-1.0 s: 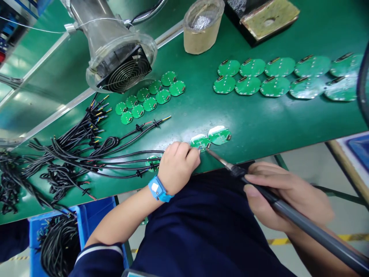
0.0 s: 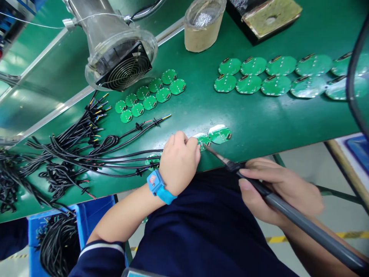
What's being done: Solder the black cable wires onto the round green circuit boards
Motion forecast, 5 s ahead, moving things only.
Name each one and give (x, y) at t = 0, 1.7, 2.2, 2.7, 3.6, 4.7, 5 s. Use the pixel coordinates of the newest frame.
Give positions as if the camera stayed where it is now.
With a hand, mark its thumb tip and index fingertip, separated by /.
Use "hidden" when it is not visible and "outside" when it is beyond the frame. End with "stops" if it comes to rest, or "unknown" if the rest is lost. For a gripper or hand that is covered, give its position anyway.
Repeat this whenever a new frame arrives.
soldering iron: (271, 198) (308, 184) (307, 188) (304, 188) (296, 184) (318, 175) (271, 150)
black cable with colored wire ends: (130, 137) (128, 150) (148, 151) (148, 150) (149, 149) (148, 150) (172, 146)
left hand: (197, 146)/(192, 150) (195, 129)/(196, 129) (218, 140)/(216, 146) (218, 140)/(215, 148) (216, 139)/(212, 148) (211, 137)/(211, 145) (170, 142)/(167, 137)
right hand: (238, 178)/(238, 171) (274, 169)/(278, 167) (273, 173)/(276, 168) (269, 172)/(269, 167) (262, 169)/(266, 162) (280, 164)/(284, 159) (238, 146)/(234, 135)

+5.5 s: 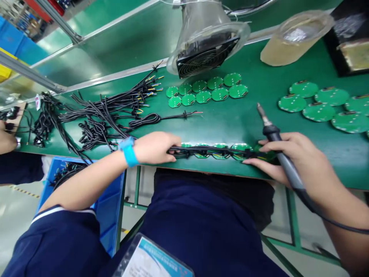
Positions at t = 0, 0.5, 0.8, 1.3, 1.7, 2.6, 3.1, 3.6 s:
soldering iron: (284, 160) (270, 167) (278, 171) (243, 168) (240, 165) (245, 155) (252, 155) (250, 157)
strip of round green circuit boards: (219, 152) (217, 151) (217, 151) (211, 151) stops
black cable with colored wire ends: (193, 150) (179, 175) stops
coiled black cable with red tip: (147, 120) (147, 120) (144, 123) (142, 131) (141, 139) (141, 135) stops
left hand: (174, 159)/(176, 152) (173, 162)/(174, 150) (191, 115)/(192, 113) (182, 138)/(180, 140) (186, 163)/(183, 165) (187, 146)/(178, 148) (187, 146)/(179, 148) (185, 144)/(182, 150)
right hand: (243, 162)/(255, 151) (243, 167)/(249, 157) (249, 168)/(251, 156) (220, 163)/(220, 152) (219, 162)/(218, 150) (224, 153)/(223, 149) (231, 152)/(229, 149) (229, 154)/(225, 149)

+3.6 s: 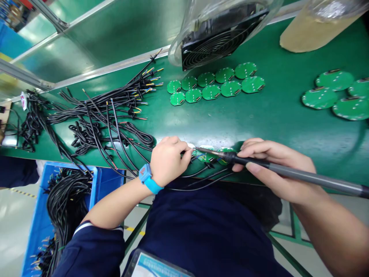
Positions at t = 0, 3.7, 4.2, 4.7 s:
soldering iron: (274, 168) (286, 137) (312, 149) (311, 164)
bunch of coiled black cables: (88, 135) outside (113, 118) (113, 118)
left hand: (191, 149)/(187, 155) outside (179, 132)/(183, 129) (186, 131)/(183, 132)
right hand: (245, 163)/(240, 157) (267, 141)/(268, 131) (280, 143)/(290, 134) (284, 159)/(277, 155)

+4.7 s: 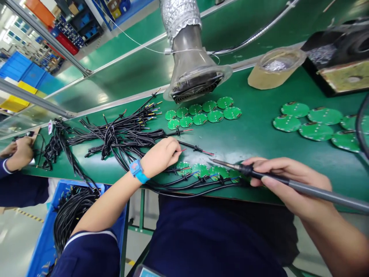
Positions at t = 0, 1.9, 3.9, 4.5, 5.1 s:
soldering iron: (280, 180) hidden (313, 185) (313, 188) (311, 184)
left hand: (181, 152)/(180, 153) (207, 170)/(202, 173) (224, 166)/(220, 173) (224, 166)/(220, 172) (227, 172)/(219, 174)

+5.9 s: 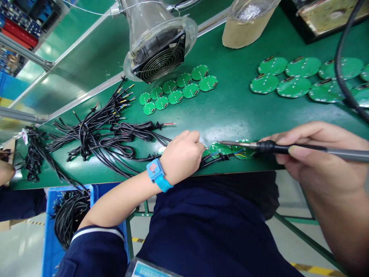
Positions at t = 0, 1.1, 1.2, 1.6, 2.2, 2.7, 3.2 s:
soldering iron: (294, 150) (341, 160) (337, 161) (332, 161) (353, 163) (338, 164) (352, 163)
left hand: (205, 149)/(196, 156) (221, 146)/(215, 152) (219, 146)/(214, 152) (222, 145)/(215, 151) (223, 146)/(214, 152) (223, 149)/(219, 150) (223, 148)/(220, 148)
right hand: (284, 147)/(282, 141) (293, 151)/(301, 152) (292, 152)/(298, 153) (281, 153)/(291, 154) (304, 150)/(315, 154) (289, 153)/(296, 155) (299, 151)/(306, 153)

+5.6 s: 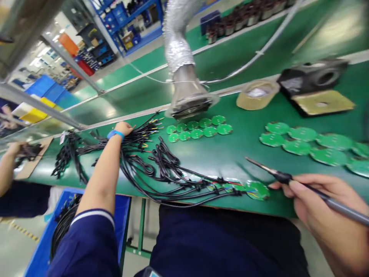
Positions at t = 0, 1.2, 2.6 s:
soldering iron: (308, 191) outside outside
left hand: (139, 126)/(133, 129) (260, 183)/(257, 190) (269, 189)/(259, 191)
right hand: (288, 183)/(297, 182) (344, 209)/(346, 215) (350, 214)/(359, 222)

